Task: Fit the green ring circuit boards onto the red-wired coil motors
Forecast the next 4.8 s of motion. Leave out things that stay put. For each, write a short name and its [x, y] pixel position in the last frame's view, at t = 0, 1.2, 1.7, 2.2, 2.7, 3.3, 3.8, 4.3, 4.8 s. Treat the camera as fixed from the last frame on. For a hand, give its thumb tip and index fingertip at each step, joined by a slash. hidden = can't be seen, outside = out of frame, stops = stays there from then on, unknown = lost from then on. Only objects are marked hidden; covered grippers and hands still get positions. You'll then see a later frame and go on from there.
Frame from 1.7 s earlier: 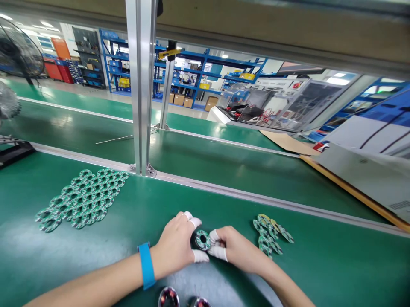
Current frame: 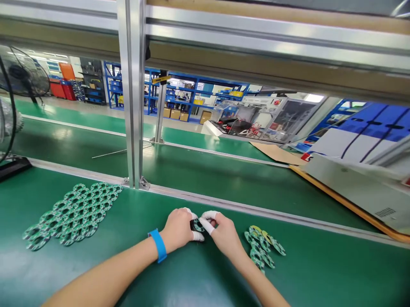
coil motor with green ring board: [197, 225] hidden [67, 154] stops
green ring circuit board: hidden hidden hidden hidden hidden hidden [252, 233] [219, 223] [213, 223]

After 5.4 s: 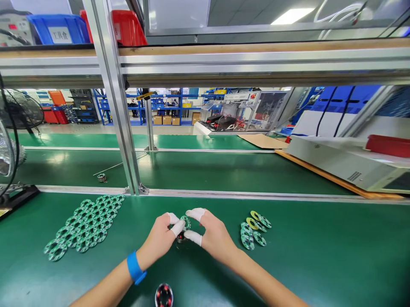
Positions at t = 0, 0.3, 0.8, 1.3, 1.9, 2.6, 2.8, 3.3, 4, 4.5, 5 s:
green ring circuit board: [185, 223] [191, 216] [183, 231] [183, 233] [183, 234] [185, 236] stops
left hand: [184, 220]/[180, 235] [189, 239]/[184, 226] [191, 245]/[176, 237] [191, 243]/[177, 237] [189, 243]/[177, 238] [191, 245]/[178, 243] [192, 245]/[179, 243] [193, 247]/[178, 243] [186, 247]/[178, 244] stops
right hand: [186, 232]/[184, 213] [193, 223]/[192, 213] [185, 238]/[183, 230] [186, 238]/[183, 229] [183, 238]/[179, 228] [186, 240]/[185, 241] [185, 240]/[183, 239] [183, 239]/[179, 237] [186, 243]/[183, 236] [186, 241]/[181, 233] [188, 242]/[181, 233]

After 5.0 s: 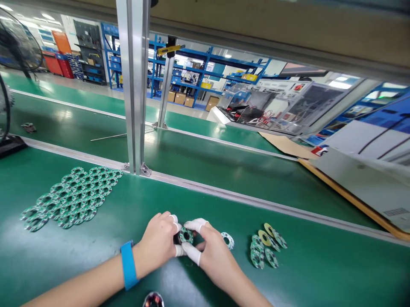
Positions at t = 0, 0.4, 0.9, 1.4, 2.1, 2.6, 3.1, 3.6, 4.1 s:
red-wired coil motor: [183, 238] [184, 237] [181, 237] [177, 239] [176, 243] [186, 245] [192, 244] [192, 241] [185, 246]
green ring circuit board: [186, 236] [186, 236] [182, 235] [179, 237] [178, 241] [185, 243] [191, 242] [191, 239] [187, 245]
left hand: [184, 247]/[176, 239] [181, 246]/[176, 241] [181, 236]/[187, 223] [191, 250]/[186, 240] [194, 253]/[188, 244] [182, 248]/[188, 247] [188, 255]/[185, 258] [187, 261]/[186, 259] [178, 251]/[190, 226]
right hand: [188, 245]/[181, 232] [186, 243]/[183, 234] [187, 245]/[183, 226] [190, 233]/[190, 238] [191, 233]/[194, 242] [193, 249]/[185, 230] [191, 250]/[183, 233] [193, 250]/[184, 232] [212, 290]/[205, 302]

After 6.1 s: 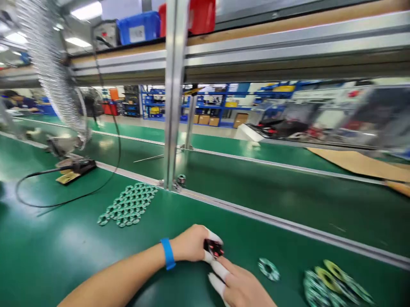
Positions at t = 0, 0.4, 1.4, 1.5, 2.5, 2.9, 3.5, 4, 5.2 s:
red-wired coil motor: [213, 248] [220, 250] [229, 253] [229, 254] [222, 249] [221, 248] [222, 245] [227, 245] [224, 230]
green ring circuit board: [268, 269] [274, 271] [233, 242] [233, 245] [222, 248] [222, 248] [223, 245] [227, 245] [226, 230]
left hand: [216, 263]/[225, 254] [219, 271]/[225, 249] [225, 239]/[221, 255] [226, 239]/[221, 254] [226, 263]/[209, 251] [226, 263]/[210, 252] [229, 265]/[211, 254] [209, 253]/[218, 255] [226, 248]/[226, 238]
right hand: [221, 289]/[208, 284] [269, 252]/[269, 251] [227, 253]/[223, 237] [227, 254]/[224, 236] [220, 261]/[215, 242] [222, 260]/[219, 251] [221, 259]/[219, 255] [228, 264]/[218, 242] outside

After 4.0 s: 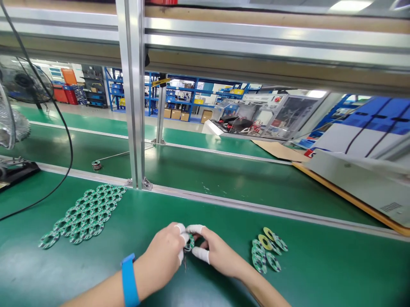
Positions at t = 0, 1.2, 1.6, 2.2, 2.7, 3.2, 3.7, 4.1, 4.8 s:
red-wired coil motor: [189, 243] [186, 227] [171, 174] [159, 180] stops
red-wired coil motor: hidden [229, 304] [204, 259] [190, 241] [189, 237] [186, 235] [186, 235] [191, 240] [192, 240]
green ring circuit board: [190, 241] [189, 227] [171, 173] [159, 177] stops
green ring circuit board: hidden hidden hidden hidden hidden hidden [246, 224] [217, 230] [204, 233]
left hand: [177, 245]/[185, 244] [192, 236]/[193, 226] [174, 187]/[173, 173] [188, 249]/[198, 221] [191, 250]/[194, 236] [189, 247]/[193, 231] [188, 246]/[193, 230] [191, 229]/[198, 218] [205, 235]/[195, 250]
right hand: [194, 251]/[185, 232] outside [202, 282]/[191, 257] [191, 254]/[186, 237] [205, 247]/[194, 248] [235, 217]/[230, 216] [244, 229]/[243, 226] [223, 234]/[210, 228] [202, 245]/[200, 225]

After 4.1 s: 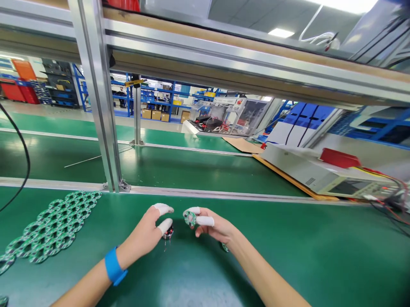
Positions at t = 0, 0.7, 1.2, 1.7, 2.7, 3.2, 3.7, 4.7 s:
green ring circuit board: [190, 218] [178, 223] [181, 217] [169, 228] stops
left hand: [167, 221]/[174, 211] [178, 224]/[170, 239] [174, 244]/[165, 230] [173, 237]/[162, 232] [173, 235]/[161, 234] [173, 235]/[161, 236] [175, 238]/[161, 237] [173, 247]/[163, 230]
right hand: [193, 221]/[184, 218] [176, 233]/[175, 217] [180, 223]/[178, 218] [170, 233]/[166, 223] [170, 233]/[165, 221] [169, 233]/[165, 227] [168, 233]/[164, 228] [173, 238]/[166, 222]

